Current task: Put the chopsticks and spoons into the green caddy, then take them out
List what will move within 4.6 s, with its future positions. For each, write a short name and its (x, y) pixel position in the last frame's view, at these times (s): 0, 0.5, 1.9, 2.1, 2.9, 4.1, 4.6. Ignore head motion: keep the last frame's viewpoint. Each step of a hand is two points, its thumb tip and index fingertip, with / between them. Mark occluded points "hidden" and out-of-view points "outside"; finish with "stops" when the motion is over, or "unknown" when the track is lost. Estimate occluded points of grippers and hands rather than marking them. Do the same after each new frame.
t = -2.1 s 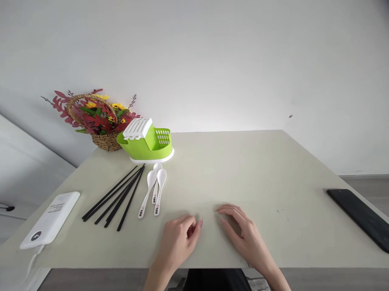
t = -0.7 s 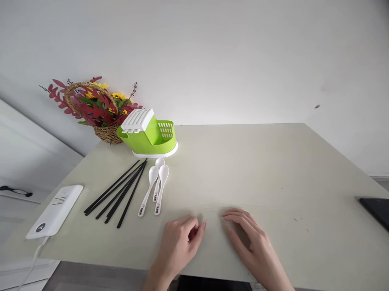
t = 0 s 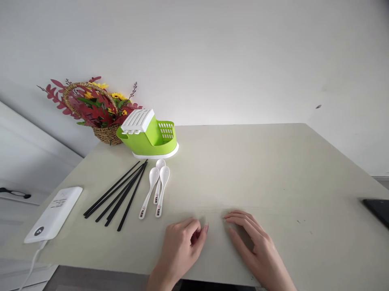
left hand: (205, 226)/(194, 242) (205, 226)/(195, 242) (203, 231)/(193, 248) (202, 231)/(190, 250) (202, 234)/(188, 251) (200, 236)/(185, 255) (201, 236)/(186, 255)
right hand: (232, 230)/(225, 225) (231, 229)/(225, 226) (235, 236)/(227, 231) (236, 236)/(227, 232) (234, 237)/(226, 233) stops

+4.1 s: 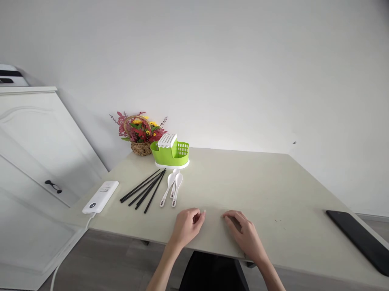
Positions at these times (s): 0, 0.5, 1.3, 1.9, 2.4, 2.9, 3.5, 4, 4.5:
left hand: (205, 212)/(194, 224) (205, 212)/(195, 224) (205, 212)/(195, 224) (205, 212)/(194, 224) (205, 212)/(195, 224) (205, 213)/(195, 224) (205, 213)/(194, 224) (184, 210)/(177, 224) (152, 203)/(139, 191)

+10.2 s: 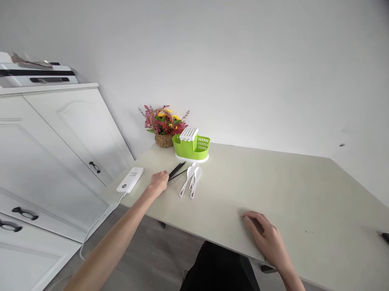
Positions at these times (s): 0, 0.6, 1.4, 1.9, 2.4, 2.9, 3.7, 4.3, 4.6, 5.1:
bunch of black chopsticks: (171, 174) (166, 172) (210, 182) (229, 190) (234, 186) (230, 186) (226, 186) (223, 194) stops
left hand: (163, 186)/(166, 179) (160, 182)/(159, 179) (223, 189)/(211, 203) (237, 197)/(225, 206) (236, 202)/(233, 204) (228, 202)/(229, 190) (226, 206)/(222, 189) (223, 209)/(223, 194) (204, 196)/(202, 184) (194, 184)/(188, 173)
right hand: (248, 219)/(243, 217) (247, 220)/(243, 218) (247, 219)/(243, 217) (239, 197)/(238, 181) (228, 174)/(226, 190) (223, 177)/(226, 176) (223, 183)/(225, 175) (232, 204)/(237, 192) (233, 204)/(237, 194) (235, 204)/(238, 195)

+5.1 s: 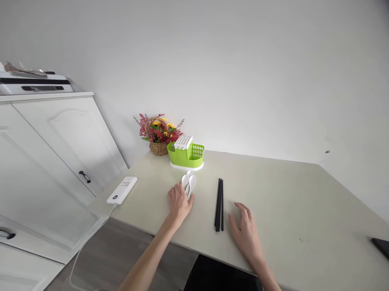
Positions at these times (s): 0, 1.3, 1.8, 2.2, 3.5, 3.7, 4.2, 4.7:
bunch of white spoons: (188, 185) (201, 181) (249, 200) (254, 201) (250, 216) stops
green and white utensil caddy: (185, 154) (185, 154) (185, 154) (185, 154) (185, 154) (185, 154) (200, 153) (241, 159)
left hand: (190, 194)/(184, 183) (198, 189)/(198, 188) (241, 209)/(242, 209) (247, 220)/(251, 212) (227, 174)/(219, 158) (197, 147)/(190, 138) (208, 147)/(202, 140) (262, 161)/(250, 147)
right hand: (231, 214)/(234, 205) (236, 214)/(236, 205) (257, 198)/(260, 190) (255, 196)/(255, 189) (257, 197)/(256, 191) (265, 203)/(264, 196) (277, 214)/(274, 205) (273, 215)/(271, 206)

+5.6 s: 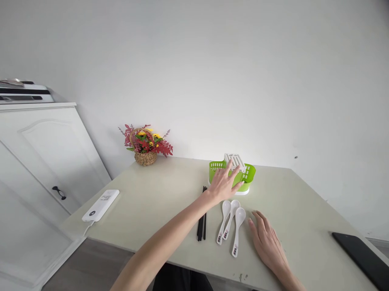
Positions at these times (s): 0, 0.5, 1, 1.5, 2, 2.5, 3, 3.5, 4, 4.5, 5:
black chopstick pair: hidden hidden hidden hidden hidden (198, 214) (197, 212) (196, 212) (195, 212) (196, 212) (178, 198)
left hand: (244, 182)/(241, 166) (195, 177)/(196, 173) (205, 205)/(201, 204) (203, 204)/(200, 202) (202, 204)/(199, 201) (202, 203)/(199, 202) (199, 201)/(196, 200) (197, 202)/(194, 203) (196, 202)/(194, 204) (196, 202)/(194, 203) (181, 196)/(179, 196)
right hand: (252, 223)/(250, 214) (253, 223)/(252, 214) (255, 223)/(255, 217) stops

